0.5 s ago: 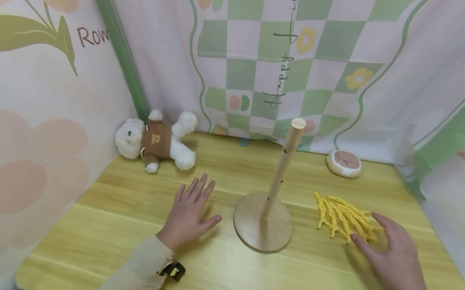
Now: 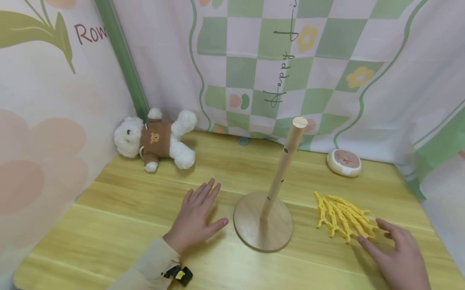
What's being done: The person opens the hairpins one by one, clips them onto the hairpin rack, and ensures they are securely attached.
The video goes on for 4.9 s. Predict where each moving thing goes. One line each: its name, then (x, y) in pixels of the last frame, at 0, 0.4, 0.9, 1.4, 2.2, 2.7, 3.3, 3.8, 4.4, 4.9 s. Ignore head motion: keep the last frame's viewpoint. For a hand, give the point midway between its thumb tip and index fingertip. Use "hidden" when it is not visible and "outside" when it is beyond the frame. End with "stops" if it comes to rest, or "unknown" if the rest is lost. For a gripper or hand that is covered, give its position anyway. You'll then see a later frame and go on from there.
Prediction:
yellow hairpin clip: (352, 218) (352, 218) (352, 218) (354, 222) (362, 223) (344, 226) (325, 224) (309, 224) (293, 227) (289, 225)
left hand: (233, 201) (239, 205) (247, 210) (255, 210) (257, 211) unknown
right hand: (379, 227) (378, 233) (382, 238) (385, 240) (389, 240) (371, 241) (353, 240) (336, 239) (321, 240) (315, 238)

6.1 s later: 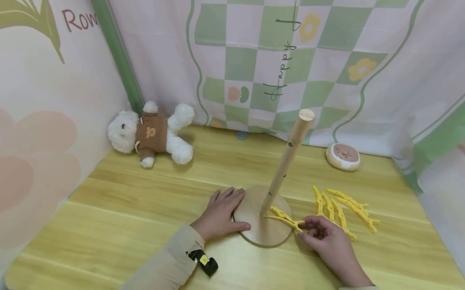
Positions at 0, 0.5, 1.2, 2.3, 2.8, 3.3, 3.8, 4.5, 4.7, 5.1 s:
yellow hairpin clip: (284, 218) (282, 216) (281, 215) (279, 215) (277, 214) stops
right hand: (310, 228) (307, 225) (307, 222) (301, 223) (300, 221) (300, 221) stops

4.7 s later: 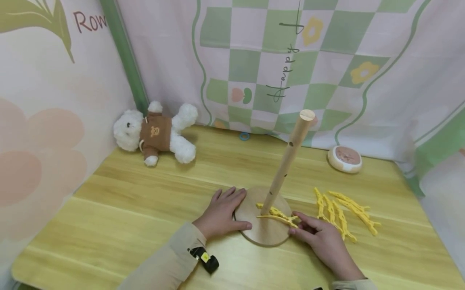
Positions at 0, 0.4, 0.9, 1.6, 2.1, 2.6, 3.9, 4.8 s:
right hand: (301, 221) (297, 220) (297, 220) (297, 219) (292, 220) (291, 219) (293, 221) (333, 210)

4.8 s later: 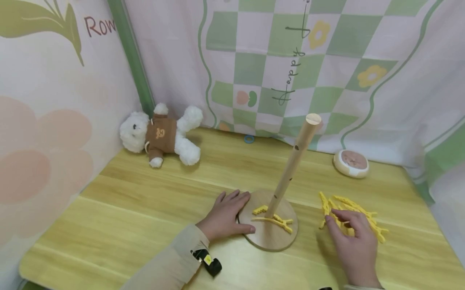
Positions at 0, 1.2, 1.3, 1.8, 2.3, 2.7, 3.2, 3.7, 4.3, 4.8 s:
yellow hairpin clip: (363, 214) (363, 214) (363, 214) (363, 214) (364, 217) (367, 213) (364, 210) (345, 211) (330, 211) (321, 212)
right hand: (339, 215) (396, 228) (394, 230) (389, 229) (388, 231) (392, 227) (385, 222) (366, 220) (351, 220) (343, 222)

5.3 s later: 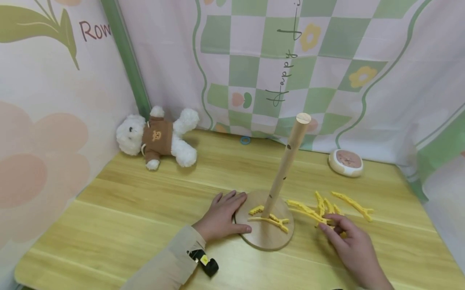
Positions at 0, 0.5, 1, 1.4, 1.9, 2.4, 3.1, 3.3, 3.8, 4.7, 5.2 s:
yellow hairpin clip: (307, 212) (302, 213) (291, 216) (290, 216) (289, 216) (283, 217) stops
right hand: (331, 221) (324, 223) (312, 226) (310, 225) (309, 225) (304, 224) (301, 226) (298, 225) (304, 224) (313, 225) (308, 226)

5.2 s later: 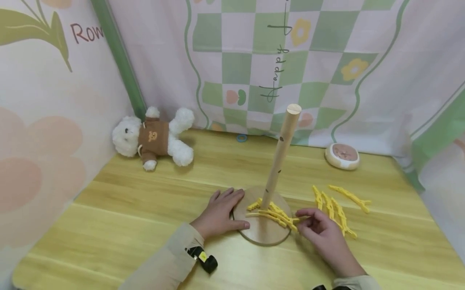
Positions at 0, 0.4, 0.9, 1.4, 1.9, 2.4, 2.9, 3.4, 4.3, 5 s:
right hand: (306, 221) (306, 224) (308, 220) (307, 221) (308, 219) (308, 218) (307, 219) (307, 219) (305, 218) (295, 224)

